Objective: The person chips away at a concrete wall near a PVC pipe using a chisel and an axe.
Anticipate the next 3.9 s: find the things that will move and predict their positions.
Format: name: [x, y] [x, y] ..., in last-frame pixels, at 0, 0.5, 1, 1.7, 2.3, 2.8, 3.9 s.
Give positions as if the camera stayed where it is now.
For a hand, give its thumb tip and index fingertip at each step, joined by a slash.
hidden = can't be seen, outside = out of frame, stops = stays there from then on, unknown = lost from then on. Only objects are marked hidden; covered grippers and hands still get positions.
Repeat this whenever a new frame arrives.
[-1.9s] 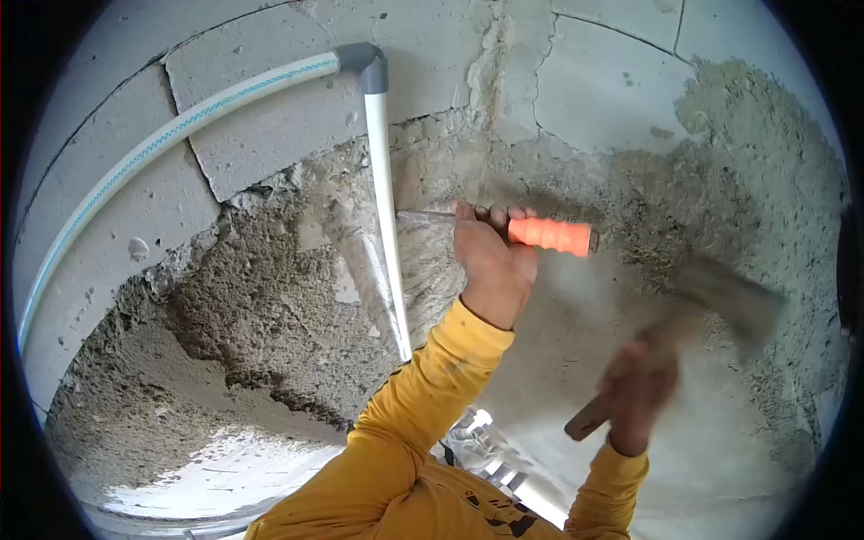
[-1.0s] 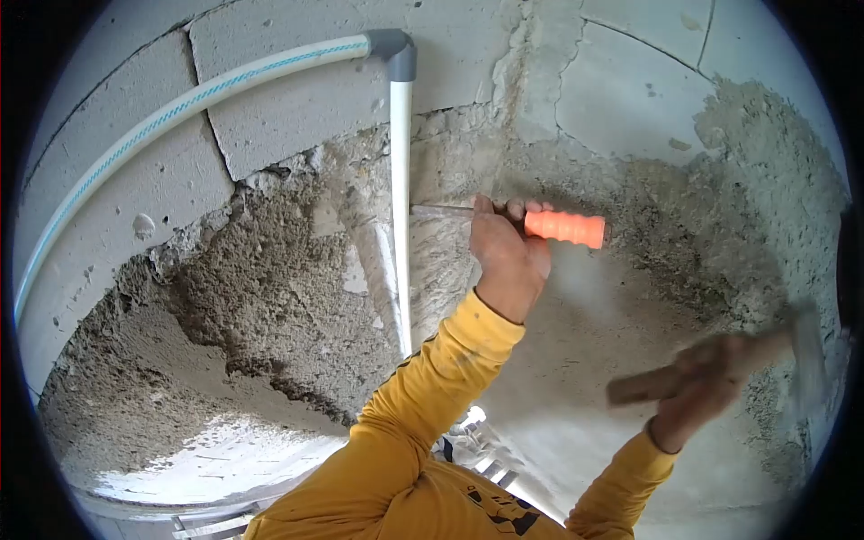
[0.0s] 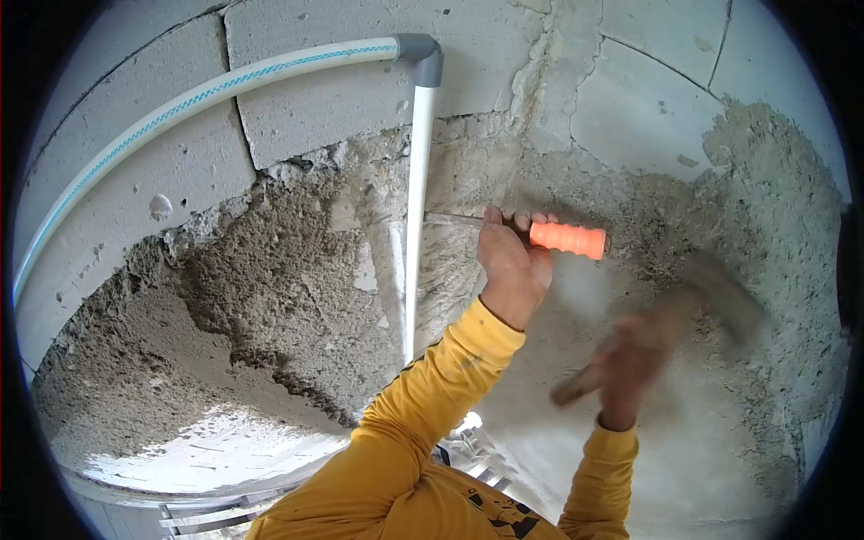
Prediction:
steel chisel with orange grip: [518, 231] [527, 235] [525, 234] [509, 227] [517, 231] [523, 234] [518, 261]
small axe with wooden handle: [661, 331] [681, 362] [612, 337] [735, 379] [704, 375] [631, 329] [654, 368]
left hand: [491, 211]/[510, 217] [505, 211]/[528, 219] [502, 208]/[522, 219] [480, 205]/[505, 212] [497, 206]/[520, 215] [496, 202]/[516, 213] [503, 241]/[523, 249]
right hand: [656, 327]/[645, 326] [658, 357]/[655, 357] [583, 356]/[585, 348] [739, 355]/[730, 350] [706, 356]/[698, 352] [609, 335]/[606, 336] [629, 372]/[625, 374]

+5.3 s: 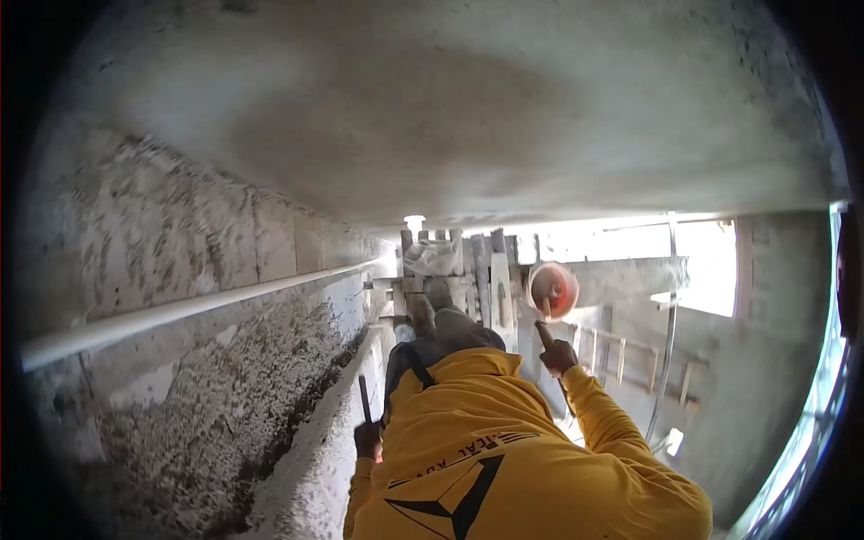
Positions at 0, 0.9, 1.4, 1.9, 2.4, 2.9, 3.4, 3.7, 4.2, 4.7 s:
steel chisel with orange grip: [369, 425] [265, 414] hidden hidden outside stops
small axe with wooden handle: [551, 346] [447, 282] [203, 204] [161, 217] [181, 250] [165, 227] [197, 153] [198, 242] [213, 191] [221, 172]
left hand: [375, 421]/[376, 428] [268, 396]/[281, 412] unknown
right hand: [543, 356]/[549, 354] [465, 312]/[464, 288] [210, 272]/[203, 214] [173, 253]/[161, 244] [202, 250]/[194, 232] [186, 239]/[181, 213] [191, 225]/[191, 198] [220, 248]/[208, 229] [216, 236]/[222, 222] [216, 215]/[219, 201]

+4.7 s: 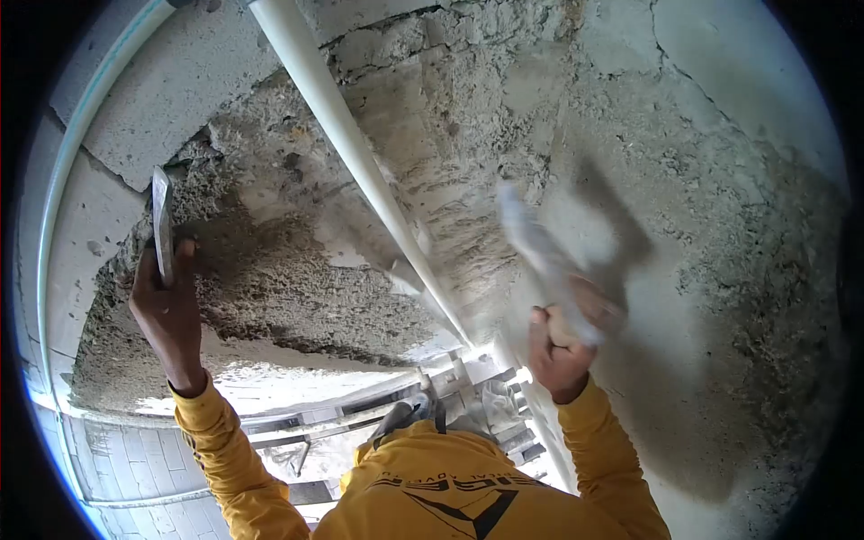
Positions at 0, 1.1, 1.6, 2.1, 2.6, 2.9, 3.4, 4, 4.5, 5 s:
steel chisel with orange grip: [166, 267] [169, 269] [170, 272] [173, 272] [185, 279] [326, 375] [426, 334] [442, 323] [426, 315] [426, 318]
small axe with wooden handle: [564, 308] [494, 262] [548, 274] [536, 268] [497, 291] [527, 378] [538, 426] [546, 467] [544, 464] [540, 448]
left hand: [186, 244]/[176, 249] [183, 248]/[178, 261] [182, 242]/[174, 256] [179, 247]/[172, 268] [188, 277]/[180, 282] [332, 370]/[339, 364] [434, 331]/[444, 333] [446, 303]/[459, 312] [432, 296]/[442, 308] [432, 297]/[442, 302]
right hand: [531, 314]/[542, 314] [497, 291]/[512, 283] [522, 284]/[528, 286] [496, 287]/[509, 269] [487, 312]/[500, 303] [510, 392]/[525, 392] [500, 479]/[514, 474] [534, 478]/[545, 480] [529, 481]/[542, 479] [528, 468]/[540, 447]

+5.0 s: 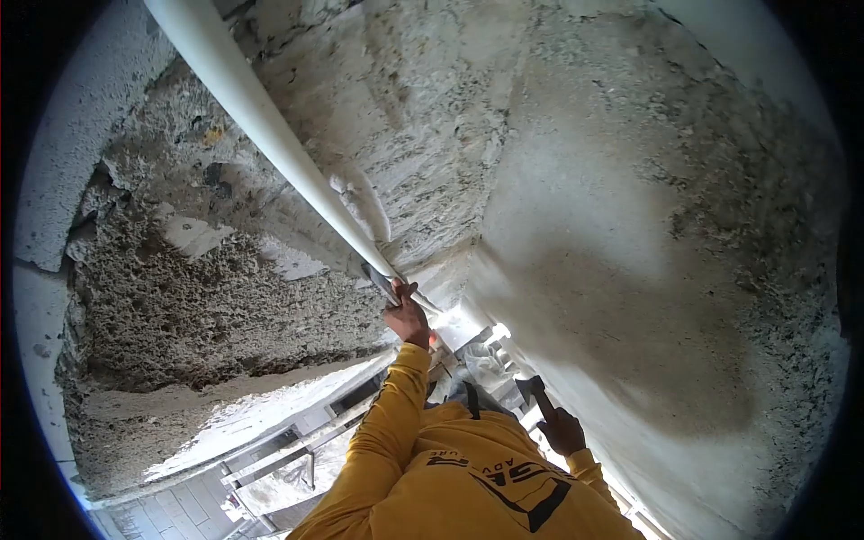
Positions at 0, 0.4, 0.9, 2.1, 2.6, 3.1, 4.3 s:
steel chisel with orange grip: [397, 304] [389, 328] [347, 279] [351, 255] stops
small axe with wooden handle: [545, 405] [551, 342] [541, 354] [510, 311] [501, 326] [466, 312] [482, 324]
left hand: [399, 281]/[409, 283] [402, 306]/[407, 310] [387, 252]/[355, 246] [364, 239]/[347, 250] [361, 239]/[347, 251] [364, 239]/[349, 247] [364, 242]/[345, 255]
right hand: [539, 428]/[544, 404] [541, 372]/[552, 355] [520, 377]/[528, 370] [493, 326]/[499, 323] [487, 330]/[496, 328] [469, 320]/[478, 319] [479, 335]/[489, 334]

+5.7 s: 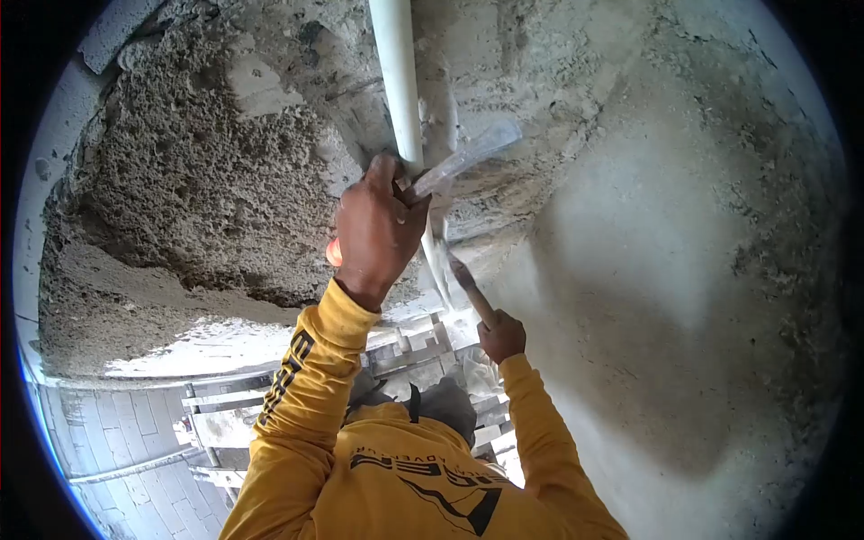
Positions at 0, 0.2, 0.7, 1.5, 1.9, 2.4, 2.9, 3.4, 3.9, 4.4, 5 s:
steel chisel with orange grip: [417, 190] [416, 192] [415, 193] [410, 197] [420, 198] [432, 246] [386, 319] [348, 370] [289, 375] [102, 365] [199, 394]
small axe with wooden handle: [477, 297] [492, 318] [492, 338] [479, 332] [513, 393] [522, 404] [487, 423] [453, 493] [392, 480] [439, 505] outside
left hand: [424, 192]/[401, 180] [414, 190]/[400, 182] [413, 194]/[400, 181] [411, 189]/[400, 181] [428, 199]/[406, 180] [440, 250]/[413, 198] [405, 325]/[406, 329] [347, 367]/[358, 384] [279, 369]/[299, 402] [93, 242]/[69, 380] [180, 319]/[203, 398]
right hand: [483, 322]/[492, 325] [487, 327]/[497, 333] [487, 338]/[496, 344] [481, 349]/[490, 348] [511, 416]/[518, 420] [496, 424]/[501, 434] [468, 441]/[462, 450] [417, 469]/[428, 472] [361, 465]/[368, 471] [398, 480]/[406, 486] [326, 521]/[332, 529]

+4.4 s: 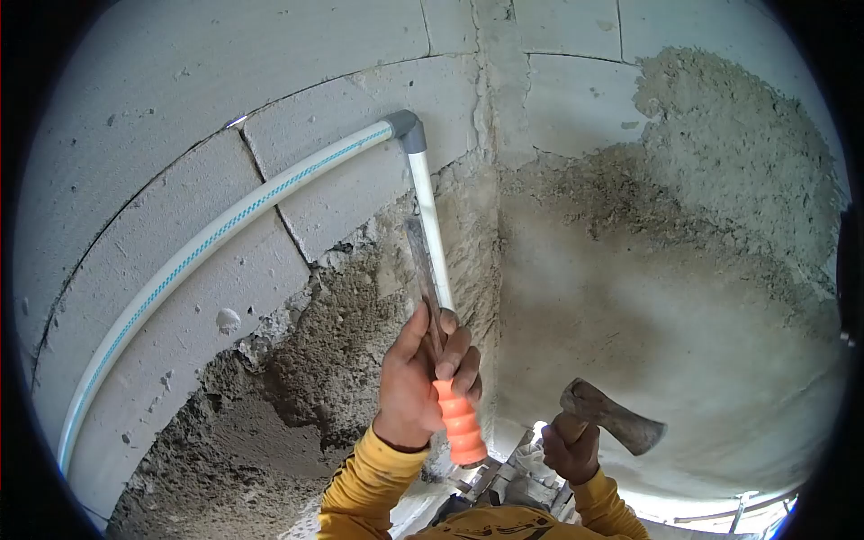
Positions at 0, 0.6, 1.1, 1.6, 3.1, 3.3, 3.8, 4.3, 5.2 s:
steel chisel with orange grip: [439, 344] [452, 386] [402, 400] [408, 333] [396, 335] [385, 334] [389, 334] [394, 348] [420, 313]
small axe with wooden handle: [575, 424] [568, 473] [518, 505] [484, 507] [416, 496] [441, 442] [411, 454] [391, 488] [462, 511]
left hand: [414, 309]/[451, 324] [440, 344]/[462, 371] [398, 345]/[399, 379] [411, 287]/[400, 310] [400, 286]/[390, 308] [394, 287]/[381, 313] [393, 286]/[380, 313] [408, 310]/[389, 330] [404, 270]/[400, 289]
right hand: [546, 433]/[553, 435] [536, 473]/[543, 480] [488, 504]/[491, 516] [451, 498]/[455, 513] [426, 480]/[440, 482] [451, 458]/[463, 461] [427, 468]/[434, 464] [410, 492]/[421, 491] [430, 493]/[444, 499]

